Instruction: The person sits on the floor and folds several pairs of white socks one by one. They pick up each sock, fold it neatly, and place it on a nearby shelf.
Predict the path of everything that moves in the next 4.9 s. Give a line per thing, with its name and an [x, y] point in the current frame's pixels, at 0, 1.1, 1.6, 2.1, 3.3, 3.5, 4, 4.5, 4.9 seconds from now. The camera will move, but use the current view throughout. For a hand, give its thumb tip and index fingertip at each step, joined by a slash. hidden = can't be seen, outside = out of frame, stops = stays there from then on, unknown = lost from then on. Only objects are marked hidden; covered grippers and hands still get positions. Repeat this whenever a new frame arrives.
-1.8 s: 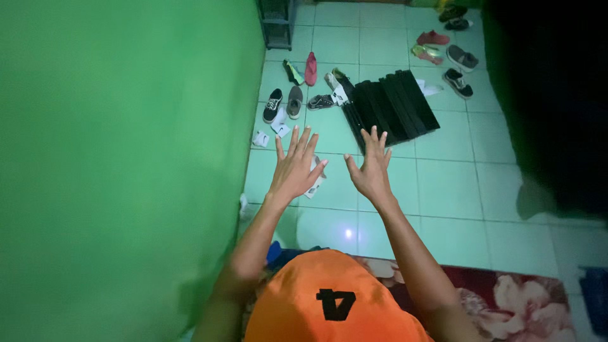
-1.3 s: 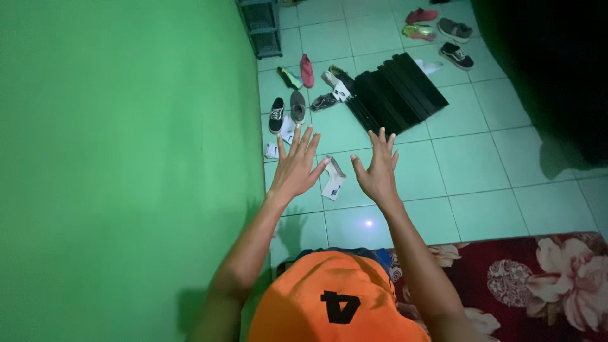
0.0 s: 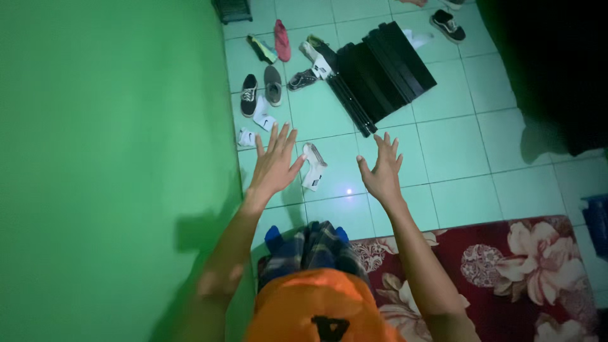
white grip sock with black logo: [314, 165] [323, 168] [325, 160] [315, 148] [339, 130] [343, 124] [350, 105] [323, 95] [343, 68]
left hand: [303, 158]/[292, 131] [314, 166]/[310, 152] [315, 161]/[312, 149] [307, 149]/[307, 151] [363, 127]/[360, 117] [351, 111]/[338, 102] [335, 86]/[322, 81] [338, 85]/[336, 63] [312, 73]/[314, 62]
right hand: [359, 161]/[376, 137] [319, 181]/[323, 172] [310, 175]/[313, 175] [318, 149]/[314, 145] [349, 174]/[351, 169] [378, 179]/[379, 176] [416, 141]/[400, 142] [326, 97]/[326, 84] [347, 38]/[348, 28]

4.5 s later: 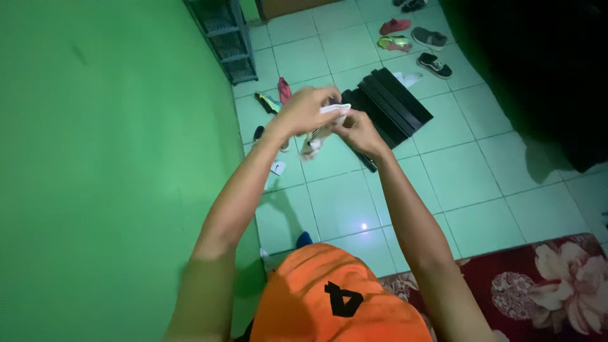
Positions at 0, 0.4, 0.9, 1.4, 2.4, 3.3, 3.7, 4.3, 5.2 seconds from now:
white grip sock with black logo: [321, 131] [329, 97] [341, 53] [338, 49] [274, 17] [273, 18] [271, 7] [272, 43] [268, 55]
left hand: [341, 113]/[336, 97] [315, 109]/[315, 100] [316, 79]/[314, 76] [331, 41]/[329, 37] outside [255, 1]/outside [266, 9]/[268, 9] [265, 42]/[265, 44] [261, 54]/[262, 55]
right hand: [331, 127]/[329, 116] [341, 76]/[341, 69] [361, 27]/[363, 15] [344, 31]/[341, 24] [332, 31]/[329, 35] [328, 25]/[325, 28] [316, 26]/[315, 28] [308, 66]/[308, 70] [307, 102]/[311, 96]

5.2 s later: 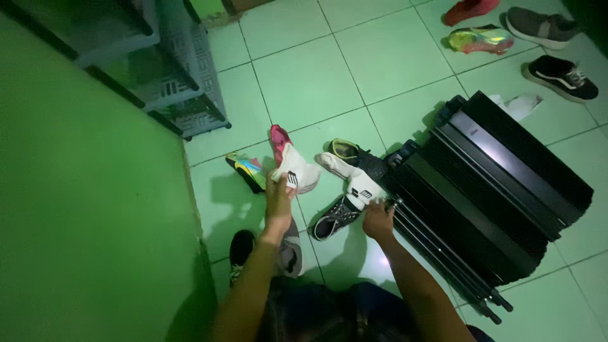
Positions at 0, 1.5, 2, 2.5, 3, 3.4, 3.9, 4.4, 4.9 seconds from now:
white grip sock with black logo: [355, 181] [590, 252] outside outside outside outside hidden hidden hidden

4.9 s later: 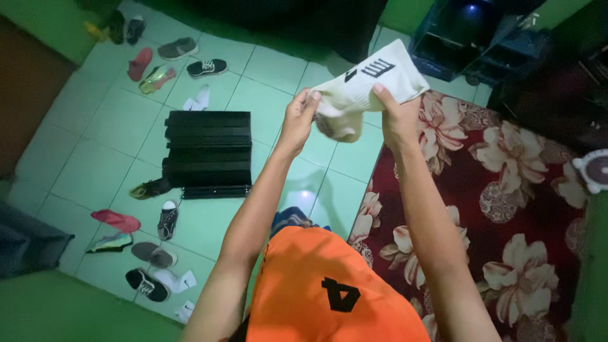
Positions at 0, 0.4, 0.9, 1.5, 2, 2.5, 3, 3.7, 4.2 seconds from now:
white grip sock with black logo: [353, 97] [380, 78] [401, 42] [411, 39] [367, 75] [341, 97] [339, 119] [338, 132] [337, 134]
white grip sock with black logo: [353, 95] [380, 76] [401, 40] [410, 38] [367, 74] [341, 96] [339, 118] [338, 132] [337, 134]
left hand: [318, 96]/[325, 97] [362, 86]/[350, 69] [371, 63]/[370, 61] [396, 70]/[377, 68] [367, 73]/[357, 68] [337, 88]/[334, 88] [317, 109]/[313, 110] [320, 138]/[316, 132] [327, 144]/[327, 136]
right hand: [374, 89]/[382, 72] [421, 54]/[415, 47] [440, 9]/[436, 3] outside [368, 71]/[368, 72] [346, 107]/[343, 102] [358, 121]/[357, 119] [358, 127]/[360, 127] [365, 129]/[366, 128]

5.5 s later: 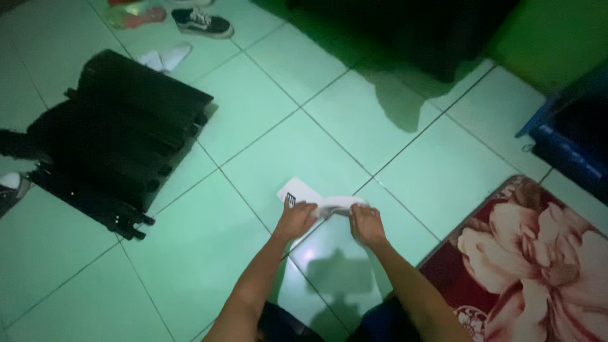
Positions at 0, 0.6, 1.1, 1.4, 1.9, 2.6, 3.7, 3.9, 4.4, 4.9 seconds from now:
white grip sock with black logo: [325, 203] [317, 193] [320, 199] [309, 210] [312, 212] [313, 213] [319, 213] [317, 207] [314, 176] [314, 174]
white grip sock with black logo: [325, 202] [318, 195] [320, 202] [309, 211] [313, 215] [313, 216] [319, 215] [317, 209] [314, 178] [314, 176]
left hand: [313, 219]/[313, 207] [303, 186]/[296, 180] [293, 213]/[289, 209] [275, 206]/[268, 196] [312, 235]/[313, 218] [285, 229]/[307, 216] [315, 233]/[314, 204] [307, 220]/[309, 199] [300, 171]/[312, 168] [298, 170]/[308, 165]
right hand: [352, 214]/[353, 211] [351, 183]/[350, 187] [355, 187]/[354, 191] [347, 214]/[350, 212] [350, 220]/[354, 216] [346, 227]/[359, 228] [348, 220]/[350, 219] [344, 207]/[349, 202] [333, 192]/[340, 182] [330, 194]/[337, 184]

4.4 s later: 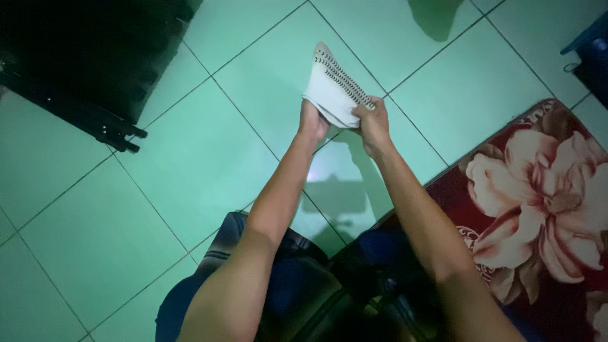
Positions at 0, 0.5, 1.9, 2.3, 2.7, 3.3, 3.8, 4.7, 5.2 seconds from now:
white grip sock with black logo: [333, 90] [332, 88] [373, 79] [373, 83] [371, 117] hidden hidden hidden hidden
white grip sock with black logo: [333, 93] [332, 91] [373, 79] [373, 83] [371, 117] hidden hidden hidden hidden
left hand: [316, 85]/[330, 81] [313, 83]/[326, 77] [379, 84]/[367, 55] [372, 91]/[362, 62] [358, 148]/[363, 52] unknown
right hand: [354, 110]/[363, 98] [351, 112]/[359, 100] [397, 64]/[387, 55] [384, 81]/[395, 69] [403, 109]/[458, 32] unknown

